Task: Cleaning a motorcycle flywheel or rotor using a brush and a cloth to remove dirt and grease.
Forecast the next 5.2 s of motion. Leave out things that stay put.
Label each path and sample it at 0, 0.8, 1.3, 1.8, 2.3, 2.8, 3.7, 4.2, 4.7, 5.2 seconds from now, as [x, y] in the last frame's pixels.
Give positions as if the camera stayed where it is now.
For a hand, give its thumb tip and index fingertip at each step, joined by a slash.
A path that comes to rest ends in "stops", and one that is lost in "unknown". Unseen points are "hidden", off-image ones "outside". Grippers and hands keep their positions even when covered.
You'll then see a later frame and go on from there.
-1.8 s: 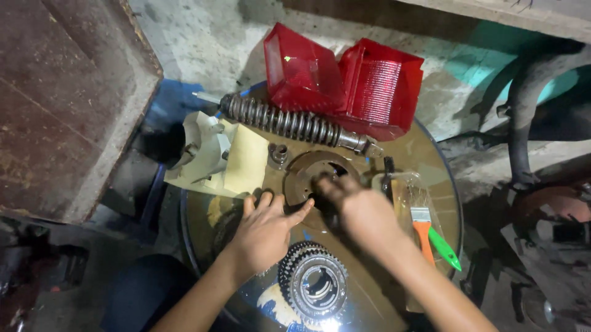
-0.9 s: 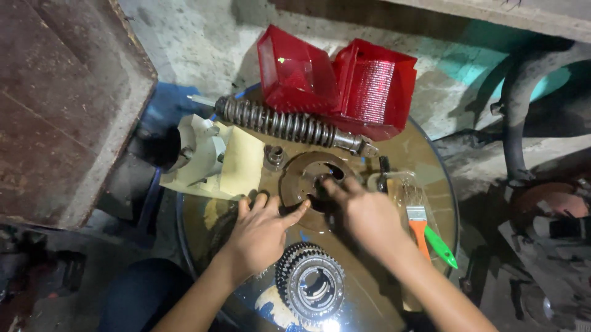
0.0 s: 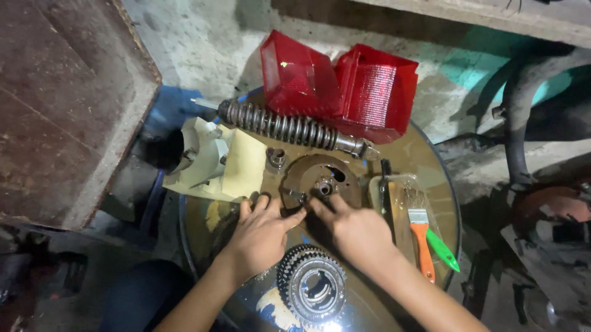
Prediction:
small dark scrubbing brush: [312, 203] [322, 202] [326, 196] [325, 196] [326, 197] [357, 201] [341, 217] [366, 193] [350, 211] [346, 219]
left hand: [281, 233]/[308, 207] [278, 234]/[299, 212] [275, 223]/[286, 210] [276, 223]/[292, 194] [274, 221]/[292, 199] [277, 222]/[296, 205] [289, 236]/[315, 207] stops
right hand: [339, 221]/[316, 193] [348, 222]/[322, 194] [346, 218]/[326, 196] [346, 217]/[325, 197] [349, 218]/[327, 196] [383, 224]/[358, 200] [364, 245]/[343, 212] [389, 222]/[367, 190] [373, 236]/[352, 203] [371, 245]/[349, 213]

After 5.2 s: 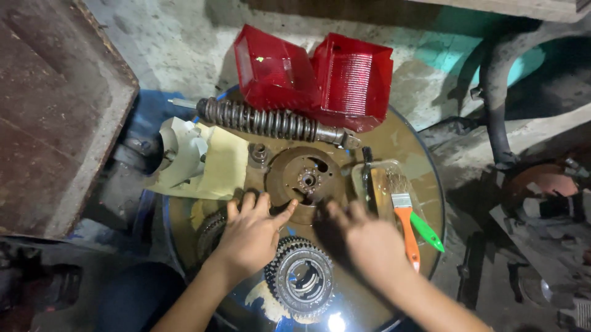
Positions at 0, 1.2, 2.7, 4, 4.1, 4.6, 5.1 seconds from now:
small dark scrubbing brush: [331, 208] [329, 211] [333, 210] [328, 204] [346, 186] [330, 199] [331, 186]
right hand: [356, 233]/[333, 202] [359, 234]/[329, 204] [360, 236]/[336, 203] [356, 230]/[332, 199] [368, 212]/[346, 182] [357, 221]/[333, 194] [357, 210]/[334, 181]

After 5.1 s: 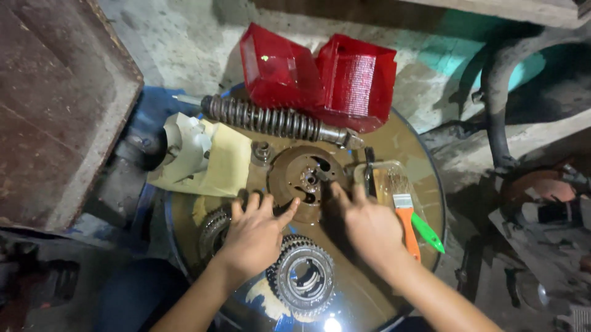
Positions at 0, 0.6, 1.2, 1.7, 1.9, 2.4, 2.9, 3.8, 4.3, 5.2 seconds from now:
small dark scrubbing brush: [333, 186] [341, 179] [350, 179] [333, 203] [349, 183] [336, 205] [345, 199] [350, 185] [328, 209] [351, 191]
right hand: [359, 211]/[336, 182] [362, 203]/[342, 173] [372, 206]/[352, 176] [358, 228]/[335, 197] [373, 211]/[352, 179] [363, 230]/[338, 197] [367, 222]/[346, 193] [372, 211]/[352, 180] [356, 235]/[331, 205] [373, 218]/[353, 187]

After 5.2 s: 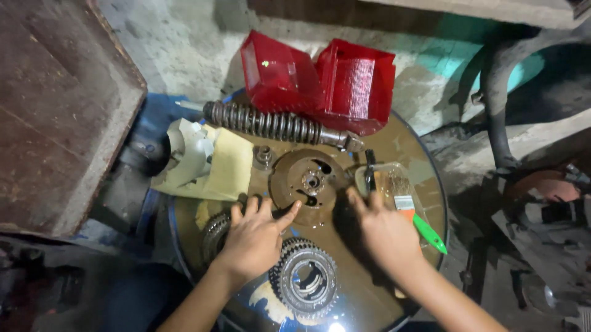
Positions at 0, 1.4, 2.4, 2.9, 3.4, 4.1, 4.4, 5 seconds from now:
small dark scrubbing brush: [352, 194] [344, 203] [331, 210] [353, 190] [335, 208] [341, 205] [336, 215] [332, 209]
right hand: [374, 220]/[353, 189] [366, 225]/[346, 196] [358, 237]/[334, 206] [376, 215]/[356, 189] [359, 232]/[338, 207] [367, 229]/[339, 199] [360, 240]/[337, 209] [359, 233]/[335, 211]

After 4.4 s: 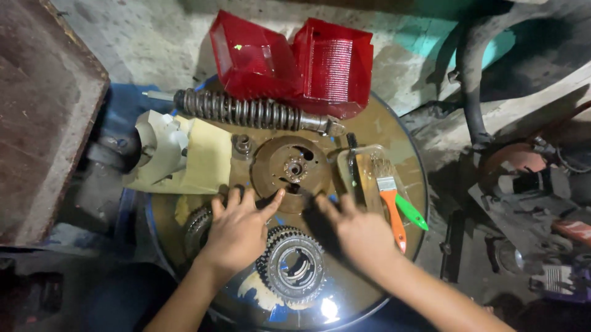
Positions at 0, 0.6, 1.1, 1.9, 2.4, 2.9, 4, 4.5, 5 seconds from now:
small dark scrubbing brush: [320, 201] [316, 196] [330, 182] [329, 182] [317, 199] [343, 180] [333, 176] [313, 198] [336, 174]
right hand: [345, 225]/[321, 195] [344, 218]/[319, 197] [351, 203]/[331, 181] [352, 203]/[329, 180] [341, 223]/[318, 194] [366, 202]/[344, 179] [347, 188]/[349, 184] [331, 214]/[333, 213] [351, 189]/[350, 179]

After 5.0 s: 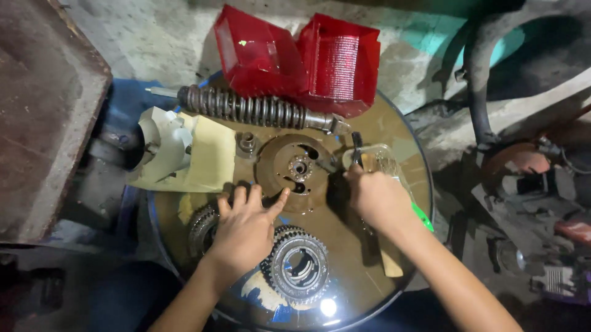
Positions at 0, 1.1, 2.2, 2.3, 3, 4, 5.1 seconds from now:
small dark scrubbing brush: [342, 172] [341, 183] [318, 206] [332, 192] [391, 177] [357, 186] [317, 208]
right hand: [357, 188]/[355, 178] [355, 197]/[355, 192] [340, 209]/[336, 209] [352, 198]/[345, 197] [397, 196]/[397, 178] [376, 203]/[368, 198] [348, 221]/[330, 218]

